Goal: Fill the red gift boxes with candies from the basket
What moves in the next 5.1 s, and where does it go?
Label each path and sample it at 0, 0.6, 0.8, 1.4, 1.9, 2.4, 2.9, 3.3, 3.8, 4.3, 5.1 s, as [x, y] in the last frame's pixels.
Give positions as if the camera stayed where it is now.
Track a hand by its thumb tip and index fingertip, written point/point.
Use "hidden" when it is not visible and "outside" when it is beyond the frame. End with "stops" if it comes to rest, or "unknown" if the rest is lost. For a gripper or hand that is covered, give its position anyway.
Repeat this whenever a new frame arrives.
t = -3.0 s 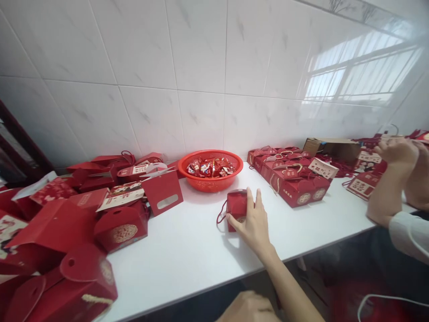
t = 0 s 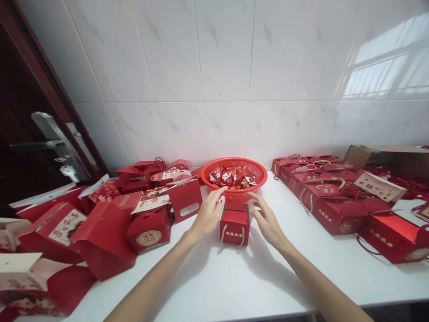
left hand: [220, 203]/[227, 189] [214, 211]/[224, 211] [218, 208]/[225, 215] [219, 216]/[227, 198] [222, 207]/[221, 197] [219, 218]/[217, 201] [221, 215]/[215, 201] [217, 202]/[215, 195] [223, 184]/[228, 184] [220, 191]/[220, 184] [231, 163]/[221, 171]
right hand: [250, 210]/[244, 194] [253, 217]/[247, 206] [251, 215]/[241, 214] [239, 220]/[236, 210] [243, 228]/[246, 229] [238, 232]/[237, 205] [238, 225]/[237, 202] [244, 212]/[242, 192] [234, 187]/[231, 177] [240, 164]/[237, 165] [242, 161]/[240, 160]

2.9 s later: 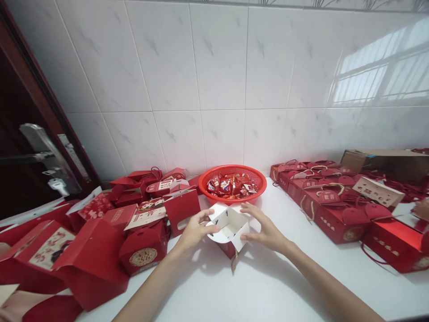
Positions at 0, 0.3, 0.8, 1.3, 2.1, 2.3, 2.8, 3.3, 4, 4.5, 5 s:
left hand: [223, 227]/[216, 212] [218, 214]/[215, 205] [224, 194]/[229, 194] [220, 200]/[220, 192] [230, 172]/[221, 180] [230, 171]/[221, 179] [226, 172]/[224, 179] [224, 165]/[225, 172] [228, 169]/[228, 173] [224, 165]/[223, 171] [222, 173]/[228, 175]
right hand: [241, 238]/[239, 212] [246, 224]/[244, 202] [234, 195]/[231, 186] [240, 172]/[237, 173] [242, 169]/[239, 168] [239, 169]/[237, 169] [237, 173]/[235, 169] [236, 176]/[233, 164] [233, 177]/[233, 169] [237, 172]/[236, 167] [233, 178]/[232, 179]

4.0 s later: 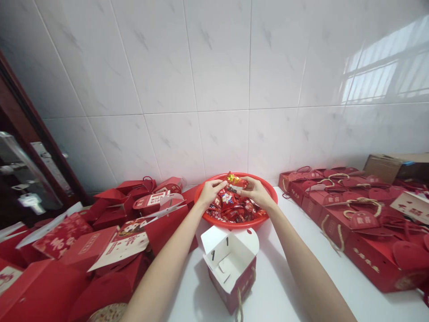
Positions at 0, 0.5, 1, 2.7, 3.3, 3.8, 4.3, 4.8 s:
left hand: [230, 182]/[229, 186] [225, 177]/[224, 182] [222, 185]/[229, 187] [231, 201]/[236, 201] [230, 200]/[236, 199] [230, 202]/[236, 201] [229, 204]/[235, 204] [233, 206]/[237, 204]
right hand: [236, 192]/[235, 181] [240, 185]/[239, 179] [236, 192]/[235, 193] [248, 232]/[242, 221] [248, 224]/[241, 221] [247, 222]/[241, 223] [247, 206]/[241, 206] [241, 203]/[243, 199]

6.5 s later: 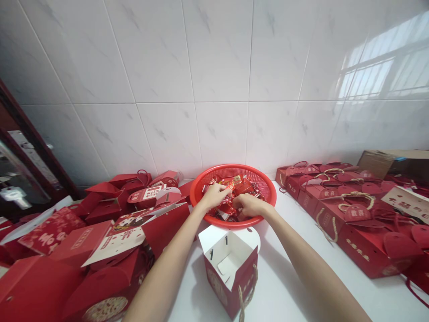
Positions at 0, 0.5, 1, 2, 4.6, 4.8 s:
left hand: [231, 190]/[224, 198] [231, 187]/[224, 194] [235, 189]/[232, 196] [234, 186]/[229, 193] [230, 180]/[224, 187] [231, 181]/[224, 188]
right hand: [242, 218]/[238, 214] [239, 187]/[239, 182] [236, 189]/[242, 186] [243, 189]/[242, 186] unknown

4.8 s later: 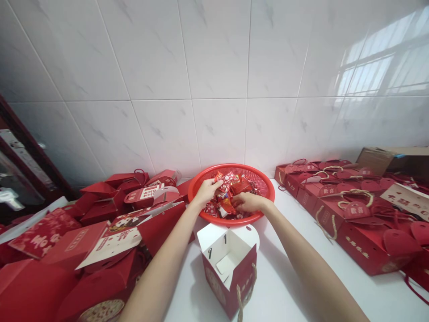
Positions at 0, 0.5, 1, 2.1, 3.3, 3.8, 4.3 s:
handful of red-wrapped candies: [225, 183] [224, 183] [225, 182] [225, 177] [222, 176] [224, 175] [224, 168]
left hand: [229, 180]/[223, 187] [230, 181]/[225, 187] [228, 180]/[224, 187] [225, 177]/[227, 177] [224, 176]/[222, 180] [225, 175]/[224, 178] [221, 167]/[224, 169]
right hand: [240, 210]/[233, 208] [244, 219]/[241, 211] [239, 208]/[232, 205] [235, 183]/[233, 176] [236, 210]/[234, 213] [235, 212]/[236, 212] [238, 173]/[237, 170]

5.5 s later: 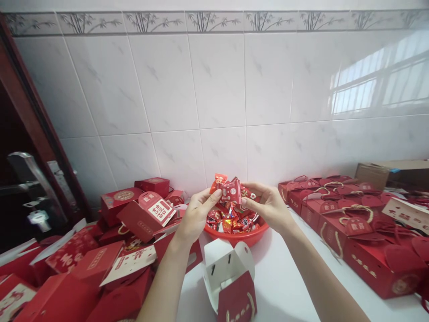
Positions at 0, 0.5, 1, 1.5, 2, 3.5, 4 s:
red gift box with tan rope handle: [231, 282] [231, 282] [231, 282] [231, 282] [231, 282] [276, 304] [276, 310]
handful of red-wrapped candies: [229, 191] [233, 202] [231, 241] [228, 290] [228, 290] hidden hidden
left hand: [225, 191]/[232, 191] [223, 202]/[229, 207] unknown
right hand: [239, 199]/[235, 187] [244, 197]/[237, 190] [241, 215]/[236, 209] [236, 229]/[228, 224] [235, 248]/[226, 243] [289, 279]/[281, 260] [288, 281]/[271, 262]

